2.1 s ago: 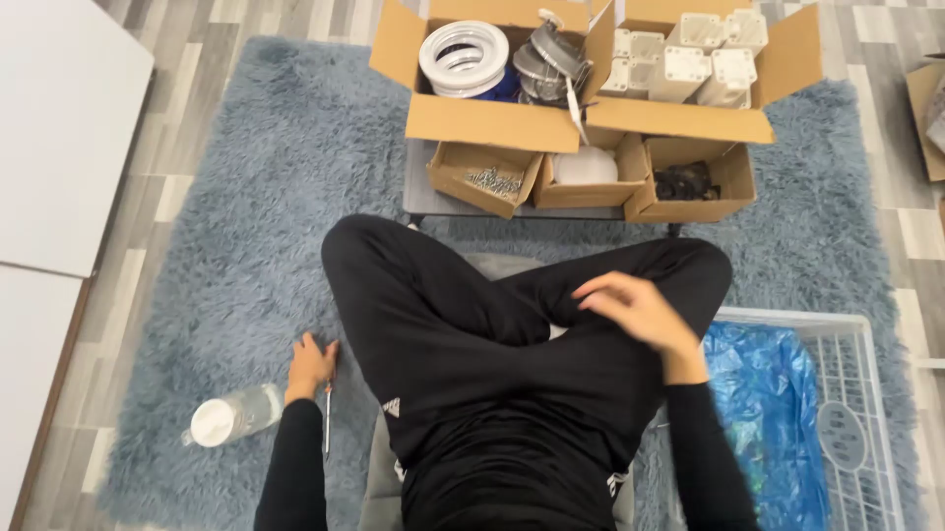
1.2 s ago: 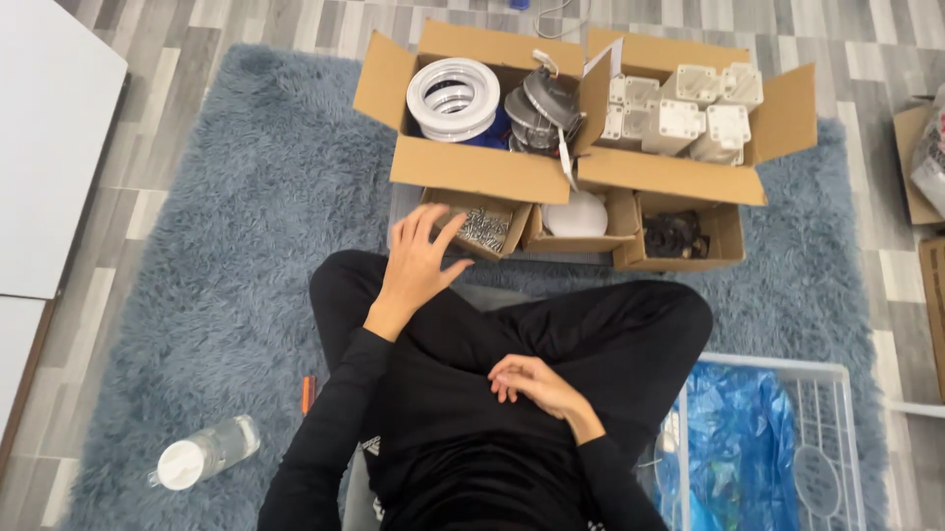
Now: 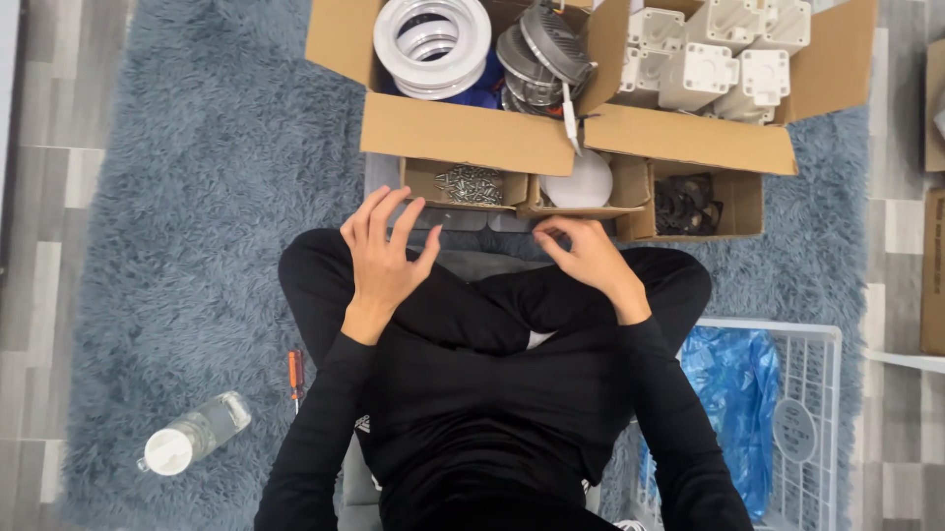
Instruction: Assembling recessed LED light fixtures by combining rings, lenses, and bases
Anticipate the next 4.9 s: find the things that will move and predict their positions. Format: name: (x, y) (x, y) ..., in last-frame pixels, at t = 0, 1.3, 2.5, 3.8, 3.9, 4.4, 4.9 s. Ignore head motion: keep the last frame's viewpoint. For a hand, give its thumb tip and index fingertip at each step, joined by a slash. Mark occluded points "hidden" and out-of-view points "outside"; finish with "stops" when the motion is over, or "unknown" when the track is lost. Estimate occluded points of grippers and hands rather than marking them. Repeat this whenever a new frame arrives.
white trim ring: (431, 35) (443, 39) (508, 178) (511, 168) (511, 168) (523, 169) (528, 157)
frosted round lens: (576, 180) (579, 177) (592, 203) (511, 165) (512, 165) (521, 168) (528, 157)
left hand: (437, 221)/(424, 196) (443, 104)/(443, 74) (498, 227)/(506, 217) (508, 221)/(469, 178) (508, 219)/(469, 177) (509, 215)/(470, 166) (575, 92)/outside
right hand: (540, 237)/(536, 235) (584, 188)/(591, 184) (615, 201)/(609, 194) (539, 167)/(548, 136) (538, 168)/(548, 135) (543, 189)/(556, 156) (564, 250)/(573, 220)

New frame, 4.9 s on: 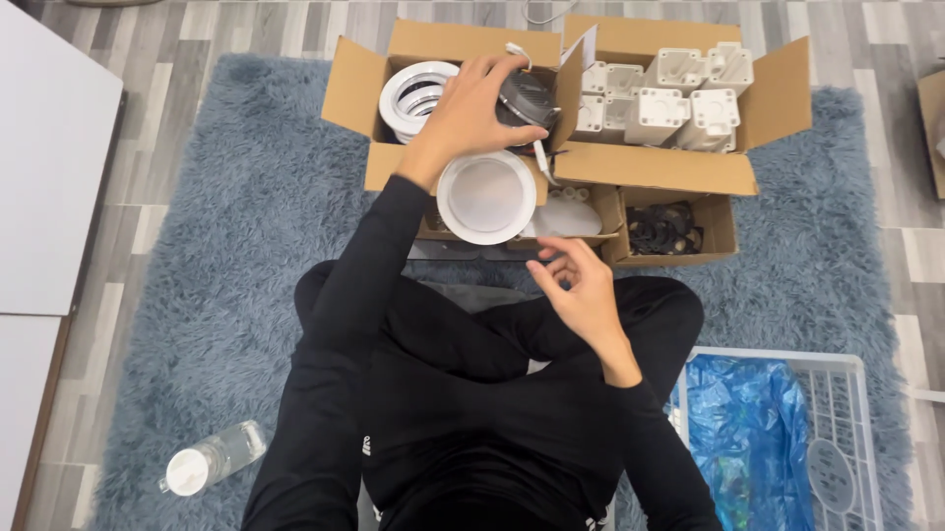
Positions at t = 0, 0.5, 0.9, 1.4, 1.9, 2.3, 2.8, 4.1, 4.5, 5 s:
gray ribbed LED base with wire: (527, 97) (526, 84) (495, 53) (508, 196) (502, 211) (497, 217) (494, 204) (488, 195) (493, 196) (499, 199)
left hand: (538, 136)/(526, 63) (542, 120)/(533, 68) (533, 80)/(492, 18) (543, 230)/(503, 160) (488, 226)/(467, 169) (474, 229)/(462, 194) (478, 224)/(465, 180) (478, 215)/(462, 181) (475, 213)/(462, 182) (499, 243)/(518, 170)
right hand: (533, 270)/(539, 243) (539, 278)/(542, 258) (547, 262)/(549, 242) (543, 219)/(548, 193) (541, 214)/(536, 194) (532, 213)/(528, 191) (516, 206)/(526, 179) (507, 199)/(518, 173) stops

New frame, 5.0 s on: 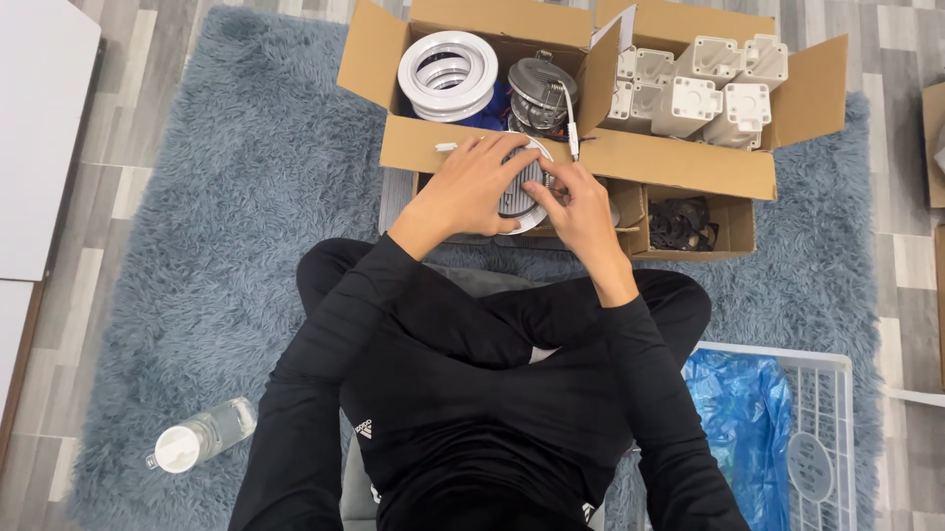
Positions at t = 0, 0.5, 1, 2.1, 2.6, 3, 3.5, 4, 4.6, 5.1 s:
white trim ring: (509, 181) (516, 195) (569, 280) (557, 317) (546, 312) (541, 317) (549, 312) (543, 304) (537, 305) (532, 301)
gray ribbed LED base with wire: (515, 181) (514, 185) (527, 270) (539, 309) (527, 303) (523, 306) (531, 304) (524, 303) (517, 301) (515, 294)
left hand: (513, 227)/(538, 152) (512, 227)/(533, 151) (540, 321)/(554, 226) (549, 345)/(558, 256) (550, 329)/(536, 250) (530, 329)/(540, 254) (545, 330)/(540, 251) (541, 331)/(537, 256) (531, 326)/(528, 253) (530, 307)/(524, 249)
right hand: (524, 187)/(537, 161) (526, 196)/(539, 163) (513, 348)/(586, 202) (543, 395)/(591, 242) (545, 349)/(561, 229) (528, 395)/(568, 246) (534, 374)/(564, 238) (533, 375)/(559, 245) (540, 355)/(548, 240) (545, 337)/(539, 241)

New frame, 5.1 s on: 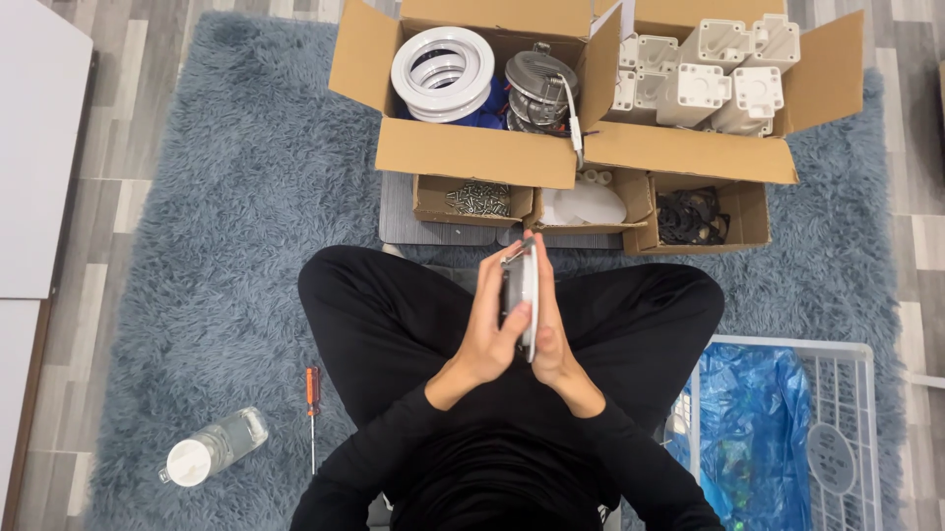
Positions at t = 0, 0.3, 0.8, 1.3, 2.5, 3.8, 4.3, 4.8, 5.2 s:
white trim ring: (530, 299) (516, 295) (562, 348) (823, 408) (765, 394) (766, 387) stops
frosted round lens: hidden (519, 295) (562, 348) (822, 409) (765, 394) (766, 387) stops
white trim ring: (442, 68) (442, 68) (442, 68) (442, 68) (434, 78) (439, 226) (466, 233) (495, 182) (500, 174)
frosted round lens: (585, 204) (585, 204) (585, 204) (585, 204) (585, 204) (565, 205) (564, 207) (616, 177) (536, 173)
left hand: (530, 304)/(521, 245) (488, 284)/(502, 237) (545, 324)/(560, 292) (549, 353)/(557, 332) (466, 113)/(462, 91) (384, 250)/(376, 204) (415, 257)/(405, 212) (457, 206)/(446, 166) (481, 206)/(450, 170)
right hand: (545, 335)/(536, 236) (555, 288)/(542, 247) (592, 341)/(589, 312) (826, 423)/(842, 422) (806, 389)/(845, 402) (576, 210)/(576, 218) (568, 206)/(584, 194) (651, 182)/(643, 164) (565, 166)/(570, 137)

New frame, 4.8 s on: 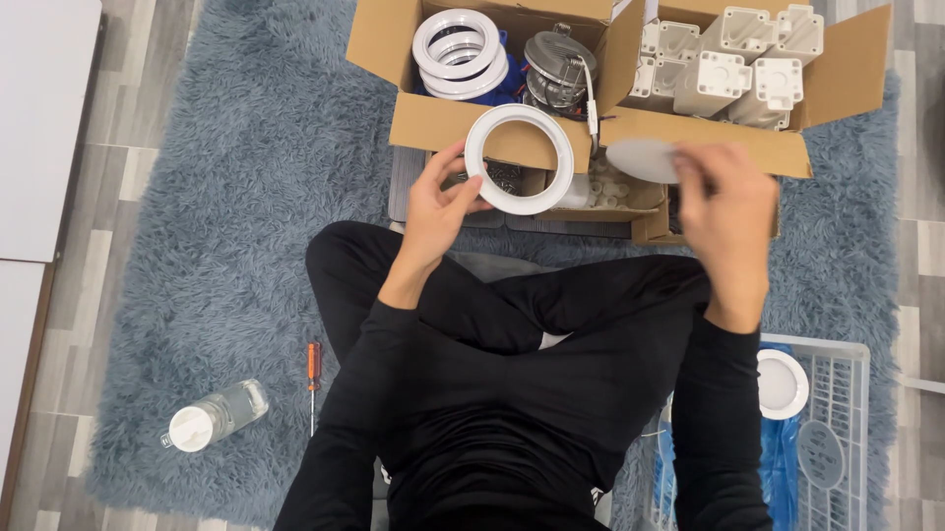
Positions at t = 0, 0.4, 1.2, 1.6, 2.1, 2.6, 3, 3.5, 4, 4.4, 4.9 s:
white trim ring: (518, 159) (524, 151) (533, 150) stops
frosted round lens: (645, 159) (561, 151) (536, 148) stops
gray ribbed LED base with wire: (560, 59) (560, 59) (560, 59) (560, 59) (560, 59) (560, 59) (560, 59) (560, 59) (560, 59) (568, 52) (575, 47)
left hand: (479, 182)/(470, 140) (503, 183)/(473, 144) (529, 202)/(492, 154) (531, 201)/(497, 157) (532, 200)/(507, 161) (524, 197)/(503, 141) (518, 163)/(494, 105) (506, 88)/(491, 39) (584, 61)/(560, 5) (597, 71)/(575, 12) (593, 76)/(577, 32)
right hand: (683, 165)/(677, 147) (593, 146)/(601, 115) (558, 148)/(568, 118) (555, 149)/(562, 137) (541, 164)/(548, 149) (601, 237)/(601, 224) (669, 277)/(678, 272) stops

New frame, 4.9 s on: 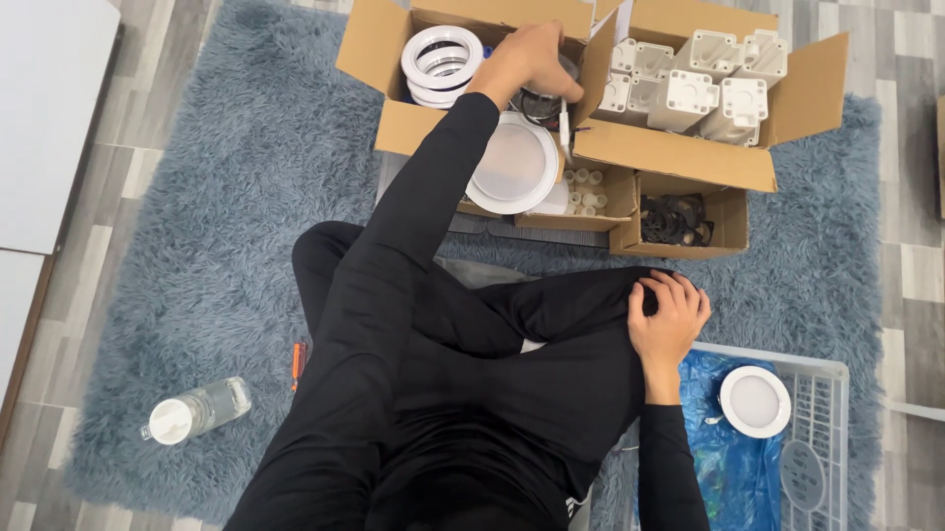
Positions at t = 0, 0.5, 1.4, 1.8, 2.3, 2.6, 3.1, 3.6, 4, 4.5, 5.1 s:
gray ribbed LED base with wire: (549, 71) (547, 9) (564, 209) (535, 233) (523, 184) (514, 153) (501, 157) (499, 157) (501, 157) (507, 155) (514, 161)
left hand: (568, 98)/(553, 58) (565, 53)/outside (590, 267)/(581, 147) (553, 262)/(530, 186) (504, 194)/(497, 136) (495, 162)/(492, 118) (488, 163)/(483, 131) (486, 163)/(479, 131) (487, 165)/(484, 131) (512, 200)/(516, 120) (519, 200)/(523, 125)
right hand: (638, 285)/(643, 284) (638, 284)/(644, 282) (599, 284)/(612, 266) (526, 276)/(580, 225) (552, 193)/(567, 154) (534, 170)/(555, 128) (519, 167)/(534, 135) stops

